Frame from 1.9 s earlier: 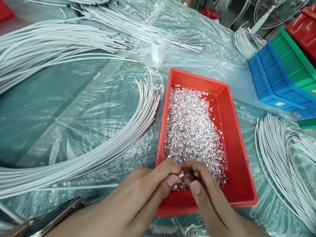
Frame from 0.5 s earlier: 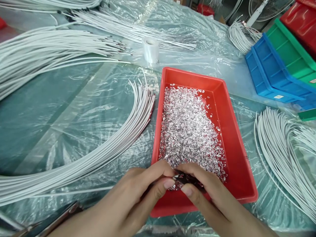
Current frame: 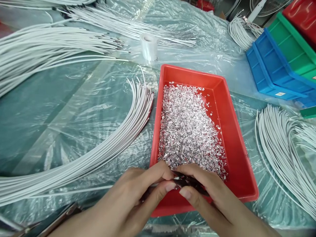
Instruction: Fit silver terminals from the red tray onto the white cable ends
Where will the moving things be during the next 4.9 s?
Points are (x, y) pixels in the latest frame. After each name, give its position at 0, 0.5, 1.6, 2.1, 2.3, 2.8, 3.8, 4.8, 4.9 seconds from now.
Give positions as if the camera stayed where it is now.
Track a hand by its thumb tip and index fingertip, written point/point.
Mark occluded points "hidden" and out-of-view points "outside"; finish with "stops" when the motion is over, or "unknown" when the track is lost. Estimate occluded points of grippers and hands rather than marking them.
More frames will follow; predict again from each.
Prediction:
black thread snips: (186, 181) (184, 179) (213, 173) (208, 192) (200, 200) (198, 203) (205, 199) (209, 196) (201, 192)
white cable: (91, 189) (92, 188) (84, 191) (93, 188) (94, 188) (96, 190) stops
left hand: (168, 180)/(168, 193) (166, 183)/(165, 197) (170, 179)/(170, 192) (174, 186)/(178, 192) (175, 186)/(173, 202) (172, 192)/(179, 196) (171, 190)/(177, 195) (170, 194)/(177, 197) (170, 188)/(177, 194)
right hand: (181, 192)/(168, 178) (179, 185)/(165, 178) (191, 179)/(189, 160) (184, 193)/(181, 184) (184, 201)/(181, 188) (186, 207)/(191, 205) (183, 205)/(182, 198) (191, 196)/(186, 191) (190, 197)/(180, 187)

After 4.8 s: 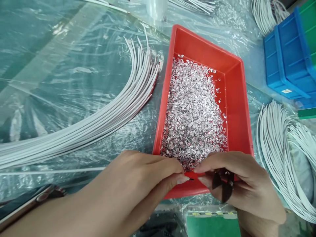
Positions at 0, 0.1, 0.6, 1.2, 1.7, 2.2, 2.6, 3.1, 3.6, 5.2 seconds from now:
black thread snips: (223, 183) (212, 178) (215, 171) (215, 174) (213, 176) (214, 176) (212, 179) (211, 177) (216, 186) (209, 195)
white cable: (84, 170) (83, 170) (80, 172) (82, 171) (85, 171) (86, 170) (87, 170) (86, 171) (84, 175) (79, 179)
left hand: (178, 178)/(185, 181) (179, 172)/(184, 179) (178, 173)/(182, 177) (180, 173)/(181, 182) (180, 174)/(182, 178) (180, 171)/(181, 180) (178, 173)/(180, 178) (179, 174)/(181, 176) (178, 178)/(183, 180) unknown
right hand: (199, 181)/(197, 176) (196, 182)/(189, 172) (189, 174)/(192, 178) (189, 182)/(189, 179) (187, 183)/(185, 179) (194, 185)/(190, 181) (191, 185)/(189, 180) (190, 186)/(192, 183) (193, 185)/(189, 180) (193, 179)/(189, 181)

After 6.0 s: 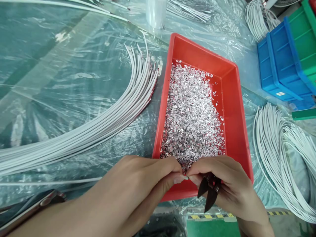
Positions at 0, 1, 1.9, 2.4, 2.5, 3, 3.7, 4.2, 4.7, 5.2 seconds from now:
black thread snips: (210, 188) (207, 193) (227, 173) (217, 183) (216, 182) (214, 182) (214, 176) (215, 174) (215, 178) (212, 177)
white cable: (83, 180) (98, 169) (74, 188) (72, 188) (72, 188) (73, 187) stops
left hand: (175, 177)/(181, 184) (181, 189)/(181, 203) (180, 167)/(179, 189) (181, 169)/(180, 187) (181, 170)/(178, 186) (181, 171)/(178, 188) (180, 170)/(176, 183) (181, 167)/(178, 179) stops
right hand: (188, 187)/(189, 181) (192, 203)/(189, 197) (196, 168)/(197, 165) (191, 170)/(190, 170) (191, 171)/(190, 171) (190, 170)/(193, 175) (189, 172)/(192, 174) (190, 170)/(191, 172) (188, 169)/(190, 173) (186, 167)/(191, 175)

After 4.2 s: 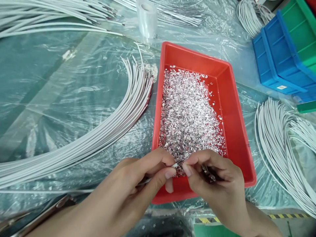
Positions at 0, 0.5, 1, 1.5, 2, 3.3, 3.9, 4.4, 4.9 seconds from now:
black thread snips: (209, 174) (208, 178) (205, 177) (205, 175) (204, 176) hidden (251, 126) (251, 127) (237, 139)
left hand: (176, 169)/(174, 181) (176, 168)/(172, 182) (176, 168)/(172, 180) (171, 170)/(170, 180) (170, 172)/(169, 184) unknown
right hand: (186, 171)/(185, 173) (183, 171)/(183, 174) (180, 168)/(184, 175) (182, 172)/(183, 174) (185, 173)/(185, 180) unknown

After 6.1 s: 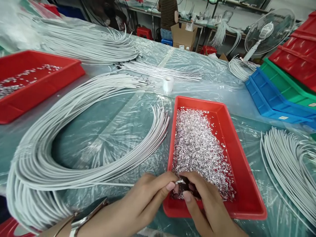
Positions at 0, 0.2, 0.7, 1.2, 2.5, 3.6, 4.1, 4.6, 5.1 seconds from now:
black thread snips: (187, 185) (186, 186) (185, 187) (184, 185) (198, 204) (201, 198) (199, 199) (198, 200) (201, 200)
white cable: (116, 184) (117, 184) (118, 183) (120, 182) (123, 181) (124, 182) (125, 182) (127, 181) (128, 180)
left hand: (172, 185)/(173, 199) (172, 186)/(172, 199) (171, 186)/(168, 202) (174, 188)/(172, 200) (177, 192)/(169, 214) (171, 208)/(167, 224) (169, 210)/(170, 224) (172, 208)/(177, 218) (170, 202)/(172, 214)
right hand: (186, 193)/(177, 179) (185, 193)/(176, 178) (183, 194)/(171, 184) (181, 190)/(172, 179) (184, 197)/(180, 199) (185, 202)/(188, 212) (185, 203)/(189, 212) (183, 205)/(188, 213) (185, 206)/(185, 209)

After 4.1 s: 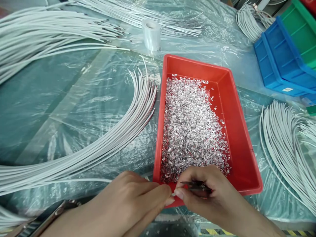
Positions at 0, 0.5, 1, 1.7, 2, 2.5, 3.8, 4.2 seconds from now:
black thread snips: (197, 188) (195, 187) (200, 189) (208, 196) (192, 179) (179, 183) (174, 185) (174, 191)
white cable: (91, 180) (93, 179) (94, 179) (75, 187) (75, 188) (73, 189) (71, 187) hidden
left hand: (160, 200)/(163, 213) (164, 203)/(171, 207) (161, 195)/(163, 205) (165, 184)/(161, 200) (160, 188)/(167, 188) (159, 187)/(162, 195) (156, 194)/(168, 185) unknown
right hand: (179, 193)/(184, 204) (177, 195)/(184, 204) (179, 197)/(179, 202) (192, 188)/(187, 179) (183, 193)/(171, 172) (175, 192)/(159, 169) (170, 189)/(158, 169) (170, 196)/(156, 173)

